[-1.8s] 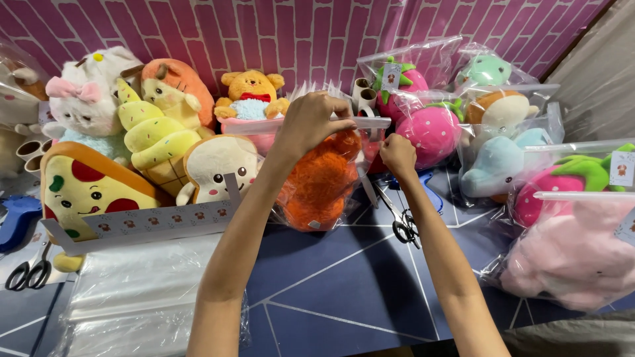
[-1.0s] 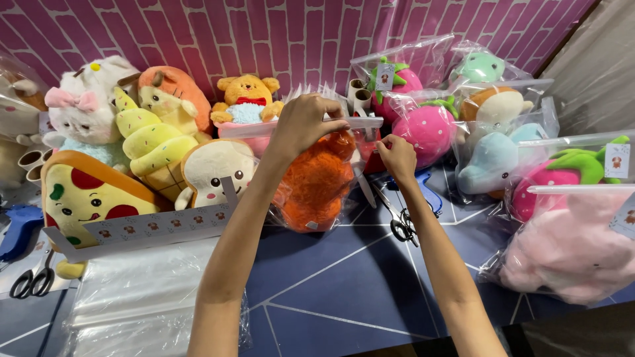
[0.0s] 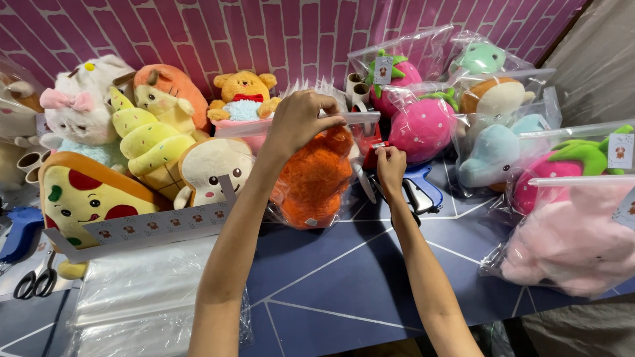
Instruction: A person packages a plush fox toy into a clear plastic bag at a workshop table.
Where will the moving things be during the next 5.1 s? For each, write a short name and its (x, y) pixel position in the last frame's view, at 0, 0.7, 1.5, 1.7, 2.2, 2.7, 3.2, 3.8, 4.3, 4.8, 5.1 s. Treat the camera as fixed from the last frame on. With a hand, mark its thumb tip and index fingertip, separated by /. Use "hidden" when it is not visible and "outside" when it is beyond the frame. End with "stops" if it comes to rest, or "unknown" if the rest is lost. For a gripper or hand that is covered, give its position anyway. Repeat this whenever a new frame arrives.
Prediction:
left hand: (340, 121)/(333, 123) (341, 119)/(333, 122) (340, 118)/(331, 121) (339, 118)/(332, 120) (343, 119)/(334, 121) (343, 117)/(336, 121) (343, 117)/(334, 121) (344, 120)/(333, 122) (341, 118)/(333, 119) (253, 134)/(242, 110) (251, 139)/(246, 124)
right hand: (380, 148)/(379, 153) (380, 149)/(381, 153) (395, 139)/(393, 132) (393, 140)/(397, 120) (357, 124)/(365, 119) (357, 124)/(347, 115) (356, 128)/(347, 124) (343, 122)/(391, 66) (345, 122)/(346, 102) (350, 119)/(352, 114) (352, 116)/(353, 111)

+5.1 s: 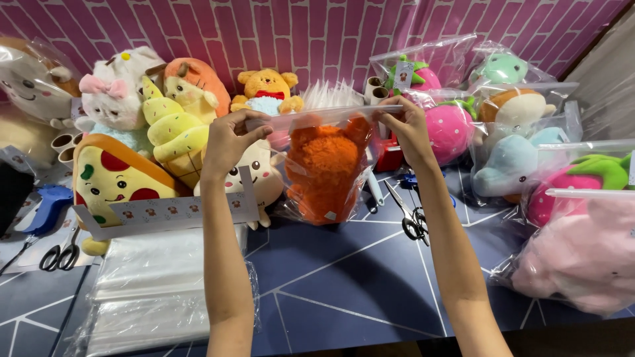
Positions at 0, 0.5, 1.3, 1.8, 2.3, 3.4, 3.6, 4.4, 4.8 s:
left hand: (275, 131)/(271, 116) (277, 139)/(274, 131) (281, 125)/(282, 122) (278, 124)/(279, 119) (276, 124)/(274, 117) stops
right hand: (373, 115)/(375, 111) (375, 105)/(372, 97) (375, 103)/(375, 86) (410, 132)/(405, 129) (395, 144)/(396, 141) (393, 151)/(393, 151) (394, 151)/(393, 153) stops

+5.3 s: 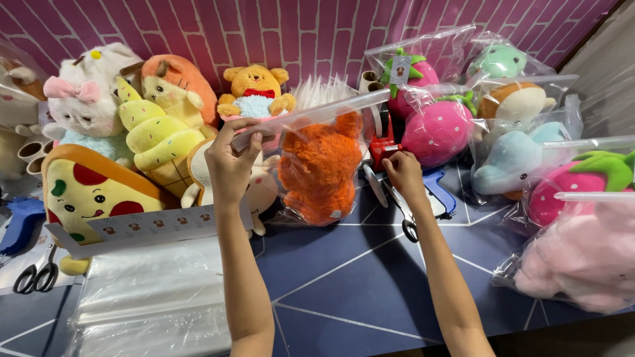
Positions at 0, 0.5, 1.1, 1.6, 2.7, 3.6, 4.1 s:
orange fox plush in clear plastic bag: (319, 169) (320, 169) (308, 173) stops
right hand: (383, 158)/(388, 161) (378, 148)/(389, 108) (282, 141)/(284, 141) (279, 144)/(278, 143) (280, 144)/(268, 130) (289, 147)/(276, 138) (288, 146)/(271, 138)

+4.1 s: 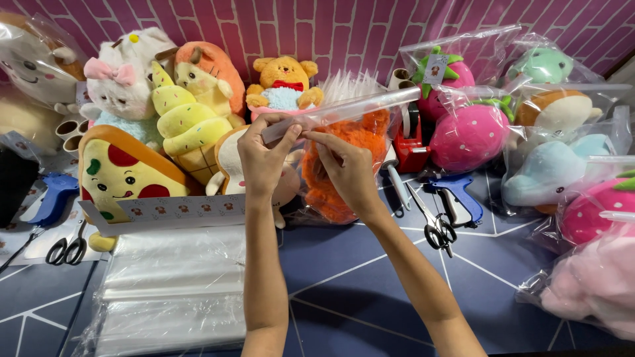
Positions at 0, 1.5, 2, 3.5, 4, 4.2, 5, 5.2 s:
orange fox plush in clear plastic bag: (338, 169) (343, 166) (348, 168) (377, 163) (375, 163) (376, 164) (370, 180) (375, 169)
left hand: (299, 127)/(290, 122) (290, 127)/(265, 102) (232, 113)/(300, 118) (346, 131)/(334, 125) (334, 124)/(329, 130) (326, 125)/(323, 135) (344, 209)/(350, 177) (355, 198)/(347, 174)
right hand: (321, 142)/(304, 132) (372, 158)/(360, 155) (368, 199)/(363, 191) (398, 187)/(410, 153) (412, 172)/(413, 151) (413, 170)/(411, 149) (389, 216)/(386, 187) (393, 203)/(395, 188)

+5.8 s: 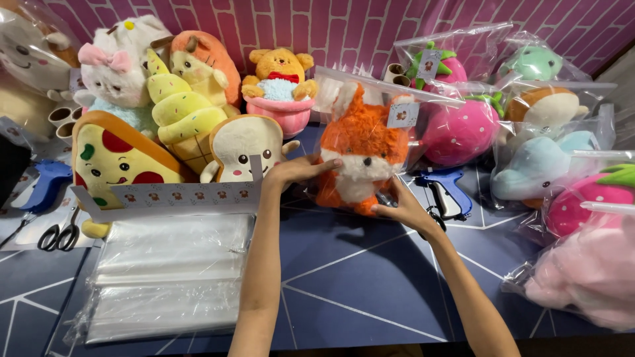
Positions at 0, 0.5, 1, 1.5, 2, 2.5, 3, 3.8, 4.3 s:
orange fox plush in clear plastic bag: (363, 152) (358, 156) (352, 154) (358, 159) (358, 160) (354, 172) (356, 172) (364, 183) (361, 187)
left hand: (346, 159)/(324, 157) (348, 189)/(325, 154) (328, 188)/(314, 176) (339, 224)/(314, 177) (314, 178)/(319, 180) (301, 176)/(299, 162) (302, 144)/(308, 148) (344, 203)/(331, 157) (346, 191)/(325, 157)
right hand: (365, 205)/(373, 171) (361, 203)/(378, 164) (367, 222)/(383, 167) (370, 222)/(379, 175) (389, 184)/(394, 163) (396, 182)/(400, 179) (398, 181)/(402, 178) (408, 179)/(404, 164) (423, 178)/(409, 163)

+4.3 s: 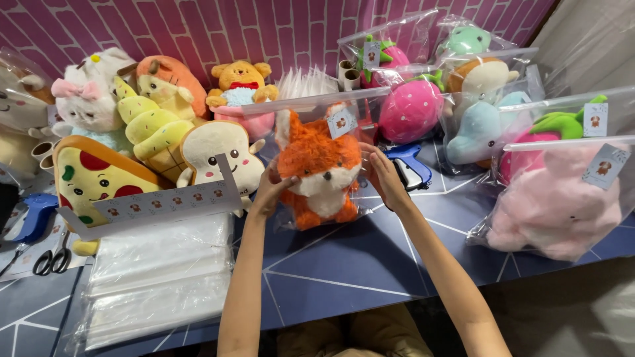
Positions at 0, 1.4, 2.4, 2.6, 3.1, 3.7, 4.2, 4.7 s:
orange fox plush in clear plastic bag: (319, 169) (285, 171) (279, 171) (279, 170) (281, 169) (294, 168) (338, 157) (411, 126)
blue tagging gun: (410, 161) (376, 161) (365, 162) (368, 164) (367, 163) (375, 166) stops
black-handled scissors: hidden (364, 187) (356, 199) (356, 199) (374, 196) stops
left hand: (305, 173)/(286, 148) (270, 182)/(248, 156) (258, 181)/(247, 156) (258, 181)/(246, 158) (259, 180)/(247, 158) (274, 176)/(258, 150) (323, 161)/(304, 143) (386, 130)/(369, 112)
right hand: (369, 151)/(358, 141) (354, 187)/(361, 165) (364, 173)/(373, 157) (383, 161)/(387, 150) (382, 163)/(381, 155) (321, 169)/(326, 146) (376, 157)/(377, 141) (449, 121)/(452, 106)

